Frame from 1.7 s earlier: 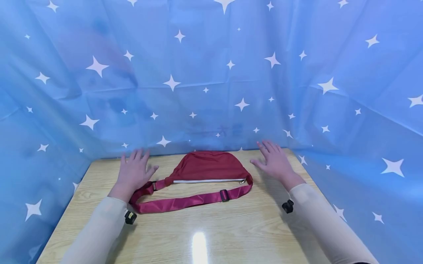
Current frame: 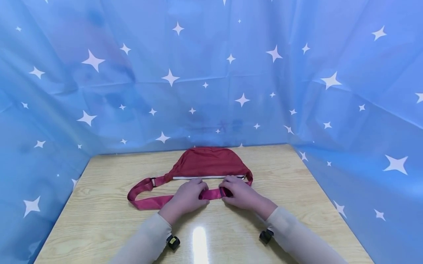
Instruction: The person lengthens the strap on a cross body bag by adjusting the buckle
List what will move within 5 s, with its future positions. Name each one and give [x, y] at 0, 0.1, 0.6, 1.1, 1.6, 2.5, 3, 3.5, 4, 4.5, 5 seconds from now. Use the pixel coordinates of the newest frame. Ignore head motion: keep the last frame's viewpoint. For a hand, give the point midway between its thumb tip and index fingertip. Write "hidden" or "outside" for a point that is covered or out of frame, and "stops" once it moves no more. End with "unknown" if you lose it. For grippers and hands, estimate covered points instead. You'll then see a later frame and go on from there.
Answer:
left hand: [213, 197] [213, 197] [215, 191] [218, 188] [219, 187] [214, 189] [219, 188] [219, 188] [221, 188] [221, 186] [211, 191]

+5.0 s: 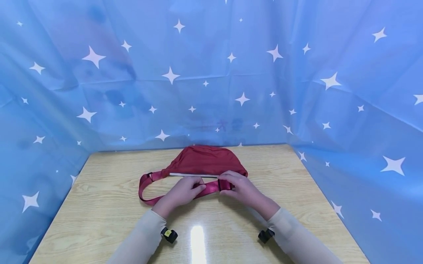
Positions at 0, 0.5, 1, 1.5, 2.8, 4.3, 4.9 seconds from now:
left hand: [209, 189] [214, 188] [216, 188] [209, 190] [215, 186] [221, 187] [220, 188]

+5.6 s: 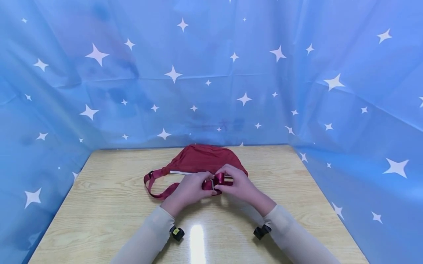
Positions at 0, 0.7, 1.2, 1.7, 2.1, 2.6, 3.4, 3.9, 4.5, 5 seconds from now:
left hand: [220, 187] [220, 189] [220, 187] [216, 187] [216, 187] [216, 187] [214, 188] [213, 188] [212, 188] [209, 189]
right hand: [220, 182] [221, 182] [221, 183] [223, 177] [221, 179] [216, 183] [229, 171] [241, 179] [239, 184] [244, 184]

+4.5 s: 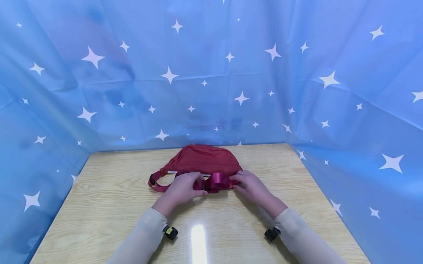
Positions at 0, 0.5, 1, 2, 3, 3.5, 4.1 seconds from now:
right hand: [237, 184] [242, 183] [227, 187] [236, 186] [224, 186] [218, 185] [231, 185]

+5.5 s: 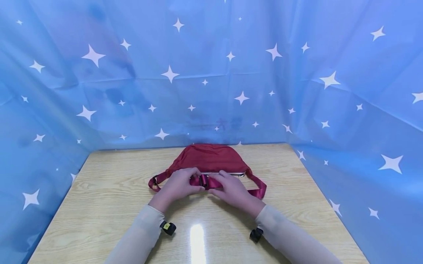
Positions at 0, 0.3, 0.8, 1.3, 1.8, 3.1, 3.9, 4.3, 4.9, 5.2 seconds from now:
left hand: [208, 184] [208, 185] [207, 185] [210, 185] [201, 183] [210, 181] [201, 184] [204, 182] [204, 182] [198, 184]

